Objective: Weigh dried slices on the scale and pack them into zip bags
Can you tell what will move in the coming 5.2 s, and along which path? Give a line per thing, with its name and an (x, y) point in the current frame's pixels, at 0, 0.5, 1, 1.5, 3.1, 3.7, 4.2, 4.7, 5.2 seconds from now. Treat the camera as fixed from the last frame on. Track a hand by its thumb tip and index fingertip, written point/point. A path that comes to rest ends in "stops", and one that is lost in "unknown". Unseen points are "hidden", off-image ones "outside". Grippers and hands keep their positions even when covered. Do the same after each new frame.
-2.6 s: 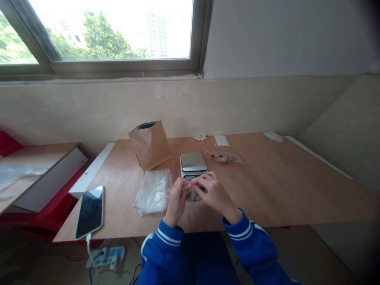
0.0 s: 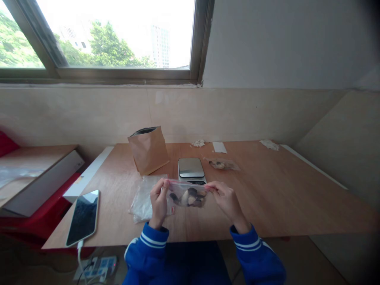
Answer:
clear zip bag of dried slices: (188, 195) (231, 168) (239, 174) stops
brown kraft paper pouch: (149, 150) (149, 150) (149, 150) (156, 154) (159, 166) (161, 165) stops
handful of dried slices: hidden hidden hidden hidden hidden (183, 175) (188, 168) stops
left hand: (168, 181)/(172, 191) (168, 175)/(175, 179) (145, 138)/(141, 128) (146, 150)/(143, 150) (156, 174)/(155, 176) (156, 171)/(156, 171) (153, 169)/(153, 170) stops
right hand: (209, 186)/(207, 189) (244, 155)/(244, 158) (216, 169)/(216, 160) (204, 164)/(203, 155) (161, 181)/(154, 177) (178, 180)/(170, 179) (190, 161)/(187, 161) (194, 163)/(189, 160) (181, 172)/(177, 166)

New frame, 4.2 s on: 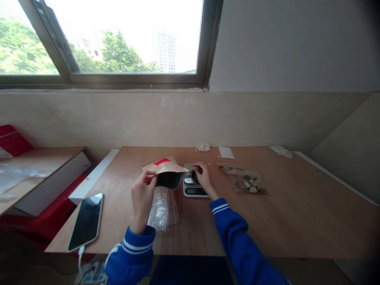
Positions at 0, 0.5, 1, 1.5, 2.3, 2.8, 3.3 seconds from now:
left hand: (157, 174)/(157, 175) (157, 175)/(156, 176) (155, 175)/(155, 176) (157, 176)/(156, 176) (158, 185)/(158, 183) (157, 182)/(157, 181) (155, 178)/(154, 178)
right hand: (195, 166)/(192, 167) (199, 169)/(195, 165) (186, 178)/(181, 171) (186, 188)/(179, 186) (161, 180)/(151, 174) (169, 189)/(161, 184) (204, 171)/(206, 166)

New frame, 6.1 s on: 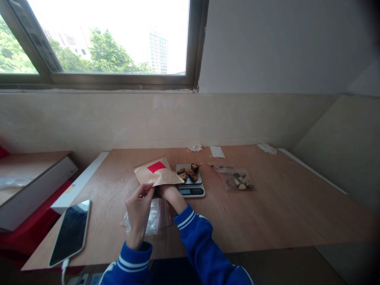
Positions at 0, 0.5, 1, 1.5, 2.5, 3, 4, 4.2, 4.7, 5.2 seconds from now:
brown kraft paper pouch: (157, 173) (156, 170) (156, 171) (155, 171) (150, 156) (145, 154) stops
clear zip bag with red seal: hidden hidden hidden hidden hidden hidden (147, 202) (148, 203) (172, 193) (172, 195)
left hand: (153, 187)/(153, 186) (151, 185)/(151, 183) (148, 179)/(146, 178) (146, 178)/(144, 178) (133, 150)/(133, 156) (139, 168)/(131, 166) (159, 211)/(158, 212) (160, 208)/(161, 213) (158, 197)/(161, 208) (162, 190)/(162, 202)
right hand: (146, 173)/(148, 171) (160, 185)/(151, 182) (195, 180)/(194, 182) (194, 179)/(194, 179) (206, 192)/(205, 194) (206, 192)/(205, 194) (203, 193)/(202, 194) (200, 194)/(198, 196) (192, 194)/(193, 203) (183, 180)/(185, 165)

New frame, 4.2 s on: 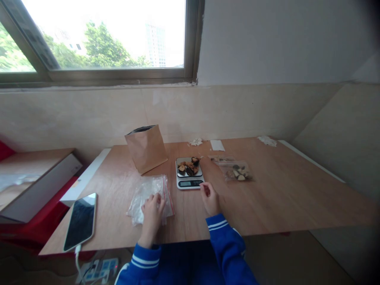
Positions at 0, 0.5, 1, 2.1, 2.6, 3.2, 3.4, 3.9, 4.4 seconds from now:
clear zip bag with red seal: (151, 195) (174, 185) (173, 186) (180, 178) (178, 185) (171, 185) (176, 184) (174, 184) (170, 180)
handful of dried slices: (188, 168) (188, 168) (185, 166) (185, 169) (177, 180) (174, 185) (177, 183) (174, 180) (170, 178)
dark dried slice: (195, 161) (195, 161) hidden hidden hidden (184, 163) (188, 162) (181, 160) hidden
left hand: (162, 200)/(163, 204) (160, 189)/(163, 199) (163, 182)/(164, 193) (174, 178)/(175, 186) (170, 180)/(173, 186) (158, 182)/(159, 191) (163, 181)/(164, 189) (165, 181)/(167, 187) (160, 180)/(162, 189)
right hand: (200, 186)/(199, 188) (192, 186)/(194, 194) (184, 173)/(186, 159) (183, 159)/(181, 163) (185, 160)/(179, 164) (184, 165)/(182, 165) (186, 164)/(186, 164) (172, 162)/(169, 161) (181, 174)/(181, 161)

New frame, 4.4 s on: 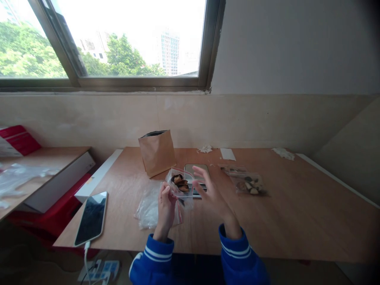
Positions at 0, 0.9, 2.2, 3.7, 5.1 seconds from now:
clear zip bag with red seal: (180, 186) (193, 198) (198, 201) stops
handful of dried slices: (180, 184) (193, 200) (199, 205) stops
left hand: (171, 186)/(172, 194) (181, 185)/(186, 189) (183, 185)/(183, 194) (180, 192)/(181, 194) (183, 193)/(184, 194)
right hand: (192, 181)/(192, 167) (207, 187)/(199, 183) (214, 190)/(207, 191) (216, 193)/(213, 192) (213, 194)/(212, 192)

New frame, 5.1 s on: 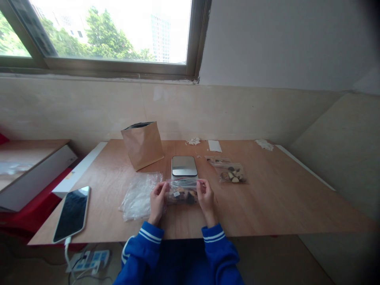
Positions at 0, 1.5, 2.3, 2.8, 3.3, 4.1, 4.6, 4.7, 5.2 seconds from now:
clear zip bag with red seal: (182, 192) (183, 194) (183, 194) (181, 194) (182, 195) (182, 192) (185, 198) (184, 198) (184, 201)
handful of dried slices: (184, 196) (185, 197) (184, 197) (183, 196) (183, 197) (182, 196) (186, 202) (186, 202) (185, 205)
left hand: (168, 184)/(170, 185) (170, 186)/(170, 186) (172, 187)/(172, 186) (170, 185)/(171, 185) (172, 187)/(173, 185) (176, 188)/(176, 188) (183, 191)/(181, 194) (183, 191)/(182, 194) (180, 192)/(183, 194)
right hand: (198, 183)/(197, 182) (199, 183)/(197, 183) (193, 183)/(192, 182) (192, 183)/(191, 183) (190, 184)/(188, 185) (186, 189)/(184, 184) (187, 187)/(186, 193) (188, 186)/(186, 193) (184, 187)/(182, 194)

